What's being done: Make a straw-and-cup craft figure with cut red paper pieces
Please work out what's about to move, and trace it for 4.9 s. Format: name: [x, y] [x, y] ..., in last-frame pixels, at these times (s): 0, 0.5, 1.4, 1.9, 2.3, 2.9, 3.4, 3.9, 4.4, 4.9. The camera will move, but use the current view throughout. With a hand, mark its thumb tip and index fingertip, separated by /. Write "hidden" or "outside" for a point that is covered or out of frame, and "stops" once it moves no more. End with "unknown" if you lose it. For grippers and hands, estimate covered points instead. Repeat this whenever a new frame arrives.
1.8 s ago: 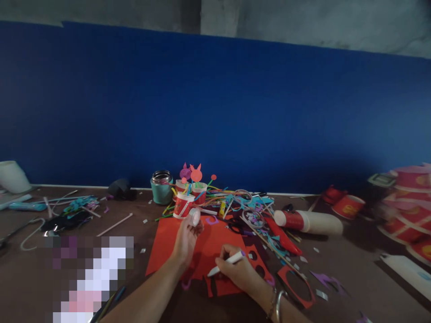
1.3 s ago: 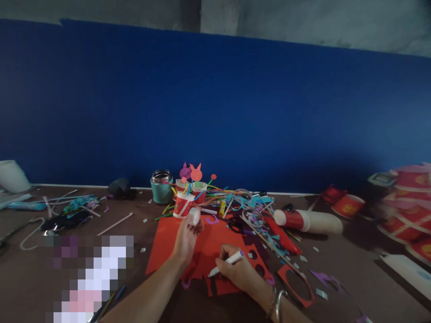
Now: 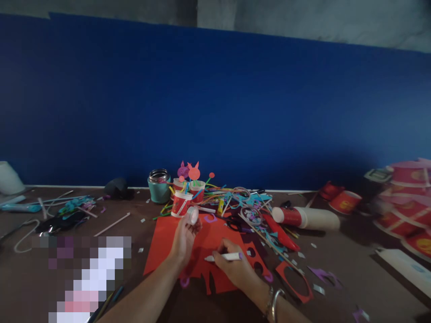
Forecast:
white marker pen: [224, 257] [226, 259] [225, 263] [225, 259] [231, 253] [230, 255] [229, 252] [228, 250] [231, 252] [231, 254]
right hand: [214, 252]/[221, 258] [217, 255]/[222, 259] [218, 261]/[222, 263] [216, 254]/[222, 258] [221, 247]/[228, 252] [220, 251]/[226, 255] [218, 246]/[225, 253] [219, 243]/[226, 251] [222, 246]/[228, 252] [222, 248]/[229, 252]

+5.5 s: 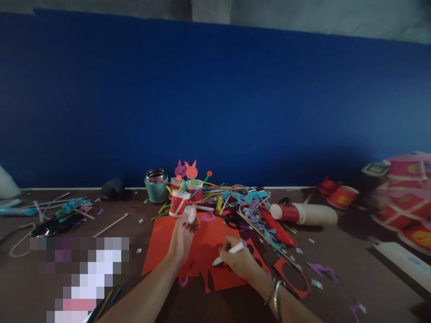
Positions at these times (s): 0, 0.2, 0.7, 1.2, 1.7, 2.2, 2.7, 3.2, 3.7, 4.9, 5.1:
white marker pen: [229, 254] [228, 254] [228, 253] [227, 253] [228, 250] [229, 253] [224, 260] stops
right hand: [221, 250]/[226, 254] [220, 250]/[225, 254] [220, 248]/[225, 252] [218, 247]/[224, 253] [218, 243]/[224, 250] [219, 248]/[225, 252] [214, 256]/[220, 259] [212, 255]/[218, 259] [213, 253]/[219, 257] [212, 253]/[219, 258] [211, 256]/[219, 260]

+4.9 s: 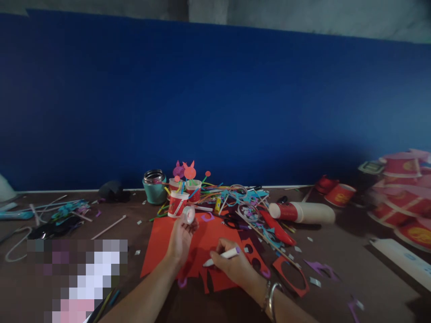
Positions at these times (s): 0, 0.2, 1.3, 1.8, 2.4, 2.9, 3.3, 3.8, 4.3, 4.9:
right hand: [212, 253]/[218, 258] [210, 256]/[218, 260] [211, 252]/[218, 258] [212, 255]/[219, 259] [211, 256]/[217, 260] [210, 251]/[217, 257] [211, 248]/[217, 256] [213, 249]/[218, 256] [214, 256]/[219, 258] [219, 247]/[224, 252]

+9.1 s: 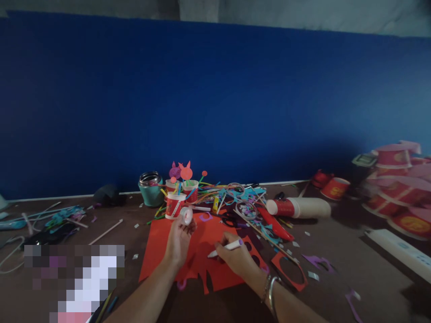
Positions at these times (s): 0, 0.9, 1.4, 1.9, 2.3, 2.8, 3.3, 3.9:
white marker pen: [225, 249] [225, 252] [225, 251] [231, 232] [245, 231] [248, 241] [245, 244] [245, 243]
small white tape roll: [187, 215] [186, 216] [187, 215] [196, 220] stops
left hand: [181, 216]/[189, 215] [183, 216]/[189, 215] [184, 217]/[189, 215] [191, 220]/[200, 217] [192, 221]/[199, 220] [196, 222]/[204, 221] stops
right hand: [216, 243]/[222, 249] [217, 248]/[223, 252] [217, 247]/[222, 251] [225, 223]/[227, 231] [234, 229]/[241, 234] [236, 235]/[243, 240] [233, 240]/[241, 244] [233, 238]/[241, 243]

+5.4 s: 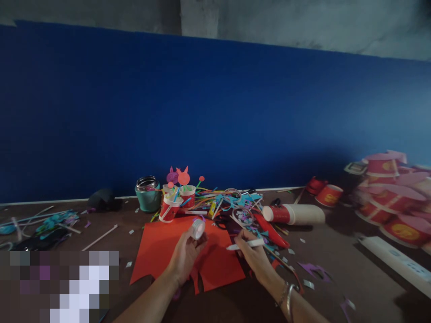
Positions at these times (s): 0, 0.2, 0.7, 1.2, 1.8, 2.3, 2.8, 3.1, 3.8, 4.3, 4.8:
right hand: [235, 237]/[241, 247] [232, 241]/[241, 247] [233, 241]/[240, 249] [232, 242]/[241, 248] [233, 243]/[240, 249] [230, 244]/[239, 250] [234, 247]/[240, 251] stops

